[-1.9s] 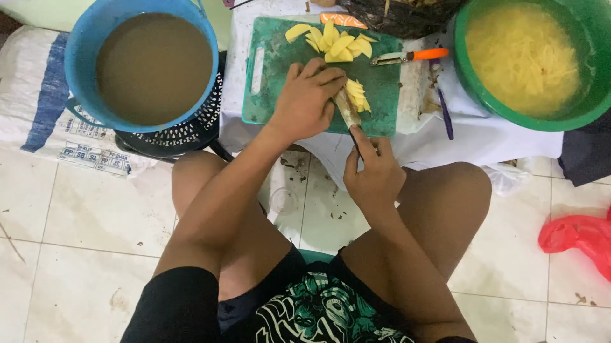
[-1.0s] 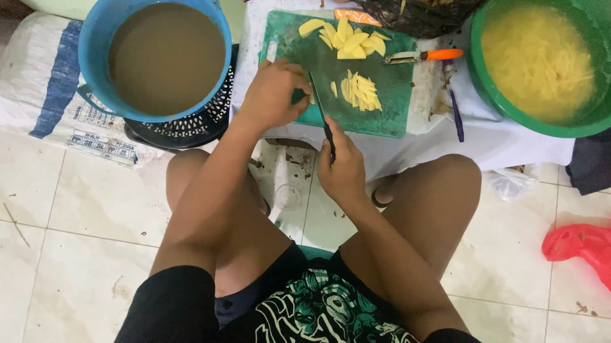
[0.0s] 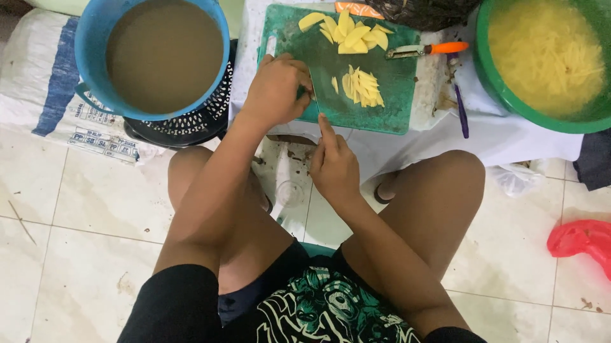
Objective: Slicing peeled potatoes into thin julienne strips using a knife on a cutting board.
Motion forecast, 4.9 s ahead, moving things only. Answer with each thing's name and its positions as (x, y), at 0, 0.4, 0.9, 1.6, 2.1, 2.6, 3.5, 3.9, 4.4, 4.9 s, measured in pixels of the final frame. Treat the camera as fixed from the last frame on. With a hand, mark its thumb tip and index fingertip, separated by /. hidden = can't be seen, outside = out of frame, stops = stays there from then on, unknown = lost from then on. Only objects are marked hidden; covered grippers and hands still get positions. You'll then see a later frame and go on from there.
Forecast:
left hand: (305, 93)/(309, 97) (304, 94)/(308, 98) (307, 93)/(309, 96) (309, 99)/(308, 98) (308, 97)/(308, 96) (305, 97)/(306, 100) (301, 93)/(305, 95) (303, 94)/(305, 96) (303, 94)/(304, 98) (285, 71)/(286, 65)
right hand: (321, 144)/(325, 118) (321, 138)/(324, 111) (330, 146)/(334, 119) (325, 145)/(328, 118) (325, 146)/(328, 119) (324, 147)/(326, 119) (324, 144)/(328, 117) (321, 144)/(324, 116) (332, 137)/(336, 110) (331, 144)/(333, 115)

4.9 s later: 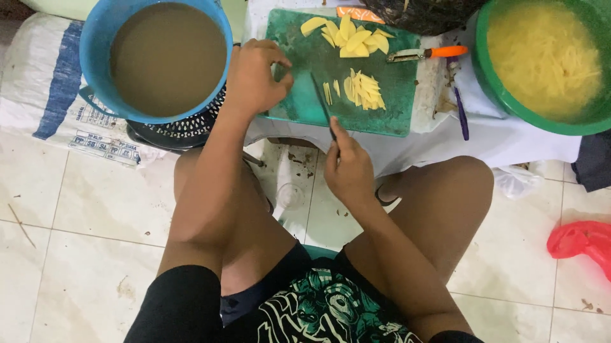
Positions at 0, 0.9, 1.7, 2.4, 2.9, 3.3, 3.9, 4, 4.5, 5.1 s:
kitchen knife with black handle: (326, 112) (375, 102) (342, 115) (339, 112) (331, 112) (330, 112) (325, 100) (327, 99) (327, 110) (324, 102)
tapered yellow potato slice: hidden (322, 32) (315, 91) (320, 96) stops
left hand: (288, 75)/(288, 69) (313, 33)/(311, 21) (308, 83)/(311, 81) (315, 99)/(319, 100) stops
right hand: (333, 146)/(336, 118) (379, 137)/(386, 110) (353, 145)/(350, 119) (346, 140)/(345, 113) (341, 147)/(337, 120) (341, 147)/(337, 120) (335, 134)/(332, 105) (336, 133)/(333, 105) (338, 145)/(333, 118) (333, 135)/(330, 109)

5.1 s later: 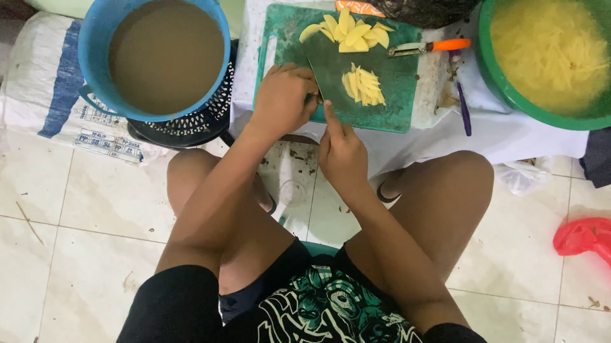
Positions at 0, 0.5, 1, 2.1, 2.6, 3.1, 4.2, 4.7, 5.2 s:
kitchen knife with black handle: (322, 97) (336, 105) (325, 110) (323, 109) (331, 94) (320, 105) (327, 107) (321, 114) (355, 104)
left hand: (314, 99)/(316, 96) (312, 99)/(314, 97) (312, 96)/(316, 99) (309, 98)/(313, 101) (309, 97)/(311, 103) (299, 92)/(302, 97) (304, 99)/(309, 95) (283, 84)/(291, 79) (334, 107)/(338, 92)
right hand: (332, 131)/(328, 104) (344, 140)/(342, 113) (331, 146)/(333, 117) (329, 144)/(331, 116) (335, 125)/(338, 99) (328, 139)/(329, 113) (338, 137)/(335, 111) (337, 143)/(331, 121) (366, 135)/(360, 114)

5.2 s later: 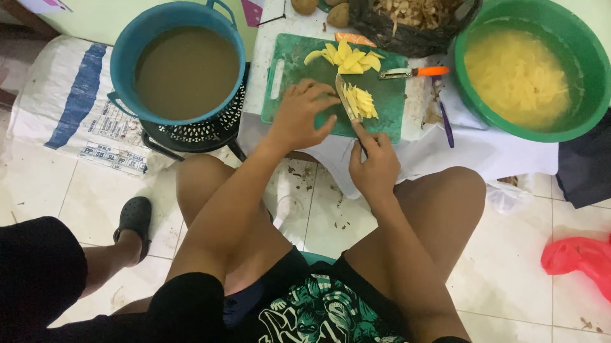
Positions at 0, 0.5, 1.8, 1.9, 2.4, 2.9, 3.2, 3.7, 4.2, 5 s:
kitchen knife with black handle: (351, 114) (352, 118) (395, 98) (395, 99) (384, 104) (336, 122) (332, 118) (327, 115) (325, 116) (330, 111)
broad yellow potato slice: hidden hidden (344, 60) (349, 58) (319, 72) (311, 100) stops
left hand: (333, 116)/(337, 103) (356, 121)/(345, 108) (350, 69)/(345, 61) (351, 65)/(344, 62) (311, 69)/(318, 66) (324, 112)/(320, 104) (305, 107)/(305, 101) (307, 108)/(311, 105) stops
right hand: (361, 142)/(356, 122) (365, 141)/(355, 126) (397, 123)/(402, 103) (398, 124)/(403, 104) (389, 129)/(394, 106) (346, 141)/(343, 123) (341, 141)/(340, 122) (335, 139)/(332, 118) (332, 145)/(329, 122) (337, 138)/(335, 115)

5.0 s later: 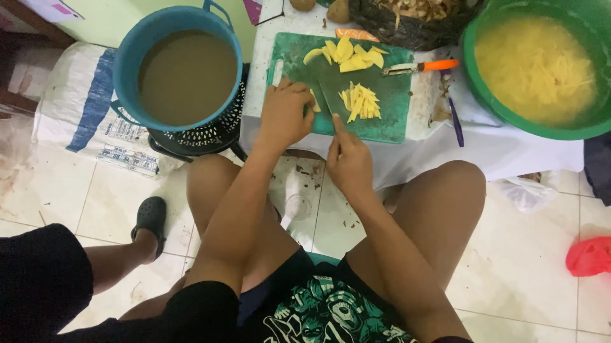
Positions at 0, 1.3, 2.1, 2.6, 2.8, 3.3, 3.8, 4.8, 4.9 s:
kitchen knife with black handle: (330, 112) (319, 107) (321, 117) (318, 107) (322, 108) (319, 117) (320, 107) stops
right hand: (338, 140)/(336, 117) (327, 136)/(325, 113) (329, 148)/(326, 124) (325, 135)/(324, 112) (330, 137)/(328, 113) (326, 146)/(323, 123) (327, 136)/(326, 113) (322, 136)/(319, 113) (323, 134)/(321, 111)

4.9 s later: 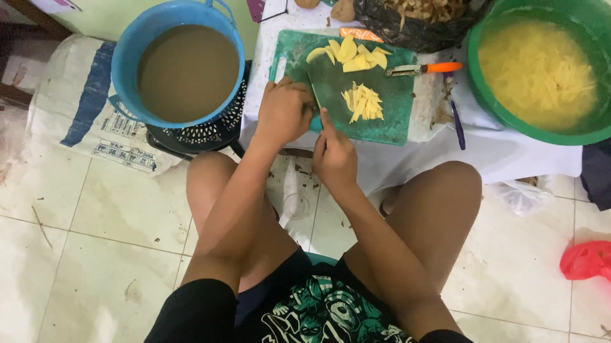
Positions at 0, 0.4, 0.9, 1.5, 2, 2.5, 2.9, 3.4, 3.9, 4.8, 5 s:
kitchen knife with black handle: (319, 106) (319, 114) (317, 110) (316, 112) (316, 111) (326, 110) (319, 120) (353, 106) (355, 106) (345, 111) (357, 116)
left hand: (308, 111)/(309, 109) (308, 111)/(308, 109) (305, 108)/(308, 109) (302, 107)/(304, 108) (298, 110)/(301, 108) (301, 108)/(308, 106) (282, 95)/(290, 93) (329, 110)/(341, 99) (340, 116)/(346, 104) (341, 120)/(356, 103) (335, 121)/(358, 92)
right hand: (326, 134)/(324, 110) (326, 142)/(324, 119) (323, 139)/(322, 114) (323, 142)/(323, 118) (321, 138)/(320, 114) (334, 136)/(334, 114) (330, 147)/(325, 124) (363, 136)/(355, 116) (365, 136)/(356, 114) (356, 138)/(347, 120) (360, 134)/(363, 111)

